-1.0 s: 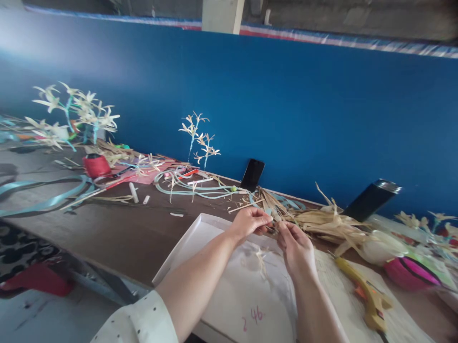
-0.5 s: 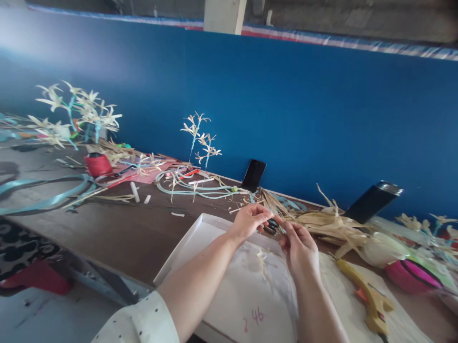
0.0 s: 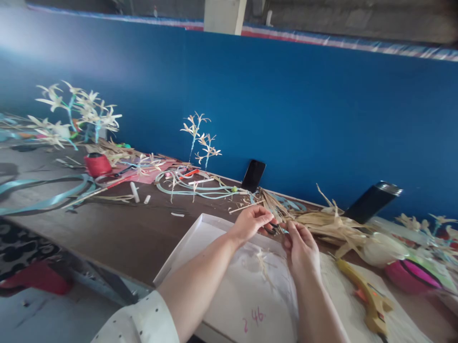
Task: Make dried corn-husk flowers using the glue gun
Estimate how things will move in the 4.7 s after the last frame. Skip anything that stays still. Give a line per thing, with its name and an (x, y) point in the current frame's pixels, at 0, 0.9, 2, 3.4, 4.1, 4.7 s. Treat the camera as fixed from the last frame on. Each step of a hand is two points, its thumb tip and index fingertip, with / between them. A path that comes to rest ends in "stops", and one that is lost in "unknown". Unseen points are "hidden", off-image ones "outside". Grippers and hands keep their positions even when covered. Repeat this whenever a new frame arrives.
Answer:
left hand: (275, 215)/(272, 218) (280, 228)/(277, 230) (278, 229)/(278, 231) (275, 224)/(275, 228) (271, 221)/(272, 224) (273, 217)/(272, 218)
right hand: (291, 222)/(289, 225) (289, 223)/(288, 222) (291, 223)/(290, 220) (288, 223)/(287, 220) (271, 235)/(272, 239) (280, 223)/(277, 225)

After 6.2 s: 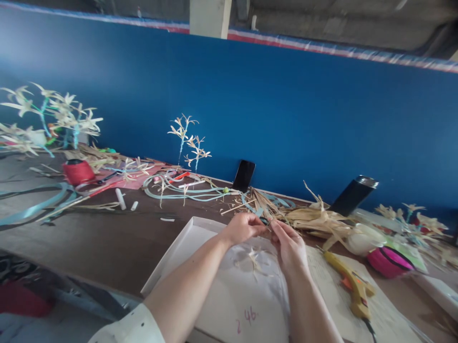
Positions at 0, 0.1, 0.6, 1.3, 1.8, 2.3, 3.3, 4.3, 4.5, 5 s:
left hand: (269, 229)/(264, 230) (268, 229)/(264, 230) (267, 227)/(264, 229) (267, 228)/(263, 229) (271, 233)/(266, 230) (268, 227)/(263, 226) (264, 218)/(261, 222) (264, 222)/(265, 221) (270, 227)/(269, 222) (271, 229)/(268, 233)
right hand: (273, 222)/(269, 219) (273, 223)/(269, 219) (273, 222)/(270, 220) (272, 222)/(269, 221) (275, 222)/(274, 223) (278, 221)/(279, 223) (278, 221)/(279, 224) (277, 222)/(278, 223) (275, 222)/(275, 224) (271, 222)/(272, 223)

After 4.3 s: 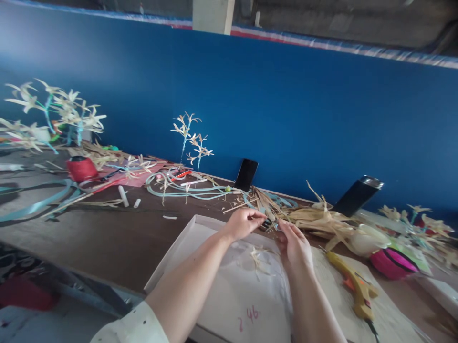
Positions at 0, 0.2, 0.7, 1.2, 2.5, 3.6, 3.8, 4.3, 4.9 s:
left hand: (267, 221)/(268, 220) (273, 227)/(272, 222) (274, 228)/(271, 232) (273, 229)/(270, 233) (274, 228)/(269, 232) (277, 233)/(272, 238) (275, 232)/(271, 238) (275, 229)/(272, 236) (268, 220)/(269, 226)

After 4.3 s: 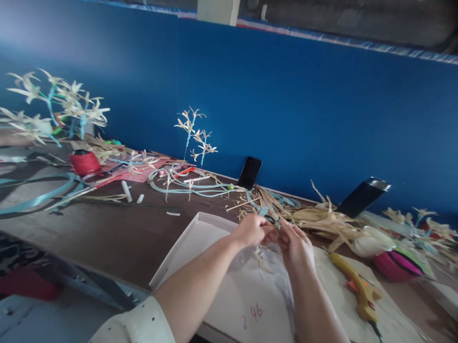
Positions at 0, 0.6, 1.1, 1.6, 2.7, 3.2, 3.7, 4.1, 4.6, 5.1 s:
yellow hot glue gun: (361, 285) (361, 285) (361, 285) (361, 285) (360, 281) (386, 280) (395, 279) (375, 263) (344, 238) (333, 241)
small corn-husk strip: (277, 226) (277, 222) (272, 217) (268, 218) (271, 223) (271, 226) (272, 228) (282, 230) (334, 256) (342, 276)
left hand: (280, 229)/(277, 235) (273, 220)/(274, 226) (271, 215)/(268, 219) (269, 215)/(265, 219) (272, 222)/(272, 226) (273, 224)/(273, 229) (273, 225)/(273, 230) (283, 228)/(283, 233) (336, 260)/(328, 264) (342, 275)/(344, 281)
right hand: (282, 221)/(283, 226) (285, 221)/(283, 216) (299, 219)/(294, 218) (299, 221)/(290, 217) (355, 286)/(369, 307) (379, 295)/(385, 308) (387, 298)/(405, 309) (356, 276)/(366, 288) (334, 263)/(330, 257) (319, 268)/(321, 247)

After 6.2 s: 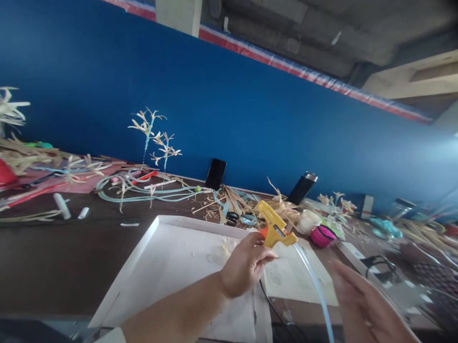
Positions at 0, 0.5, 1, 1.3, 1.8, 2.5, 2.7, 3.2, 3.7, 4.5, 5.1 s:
yellow hot glue gun: (274, 227) (281, 232) (285, 236) (285, 238) (283, 235) (274, 226) (278, 229) (280, 232) (290, 224) (248, 201) (246, 210)
small corn-husk strip: (276, 257) (281, 265) (286, 273) (287, 276) (287, 275) (279, 260) (282, 268) (285, 265) (259, 224) (215, 189) (215, 195)
left hand: (273, 259)/(280, 257) (276, 264)/(284, 266) (277, 272)/(286, 273) (275, 273)/(285, 274) (274, 273)/(284, 274) (277, 258)/(281, 261) (280, 261)/(283, 267) (281, 265)/(285, 271) (258, 223)/(260, 227) (215, 192)/(218, 194) (215, 197)/(218, 201)
right hand: (332, 283)/(330, 265) (306, 272)/(302, 266) (310, 276)/(305, 272) (313, 279)/(306, 275) (311, 274)/(305, 270) (301, 291)/(293, 283) (292, 266)/(284, 255) (276, 245)/(270, 239) (285, 221)/(279, 221) (239, 202)/(239, 205) (235, 213)/(234, 218)

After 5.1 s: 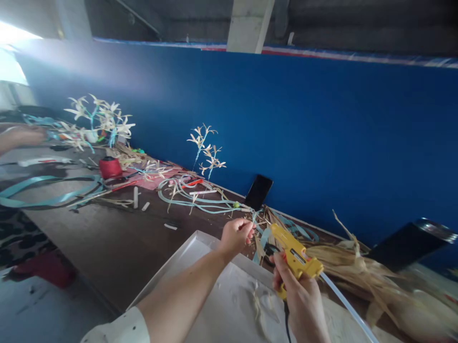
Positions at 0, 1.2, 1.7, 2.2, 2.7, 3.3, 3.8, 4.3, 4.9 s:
yellow hot glue gun: (294, 256) (285, 257) (284, 256) (286, 256) (288, 257) (293, 258) (311, 261) (366, 308) outside
small corn-husk strip: (253, 220) (255, 227) (256, 227) (256, 228) (258, 230) (259, 231) (258, 233) stops
left hand: (252, 223)/(256, 229) (253, 228)/(258, 232) (253, 228)/(257, 232) (253, 229)/(258, 236) (255, 231)/(258, 242) (256, 233)/(259, 242) (255, 233)/(260, 240) stops
right hand: (277, 257)/(275, 261) (269, 255)/(270, 257) (269, 255)/(272, 256) (270, 255)/(273, 260) (273, 254)/(273, 264) (275, 253)/(276, 263) (292, 255)/(288, 258) (340, 301)/(345, 295) (366, 341)/(361, 338)

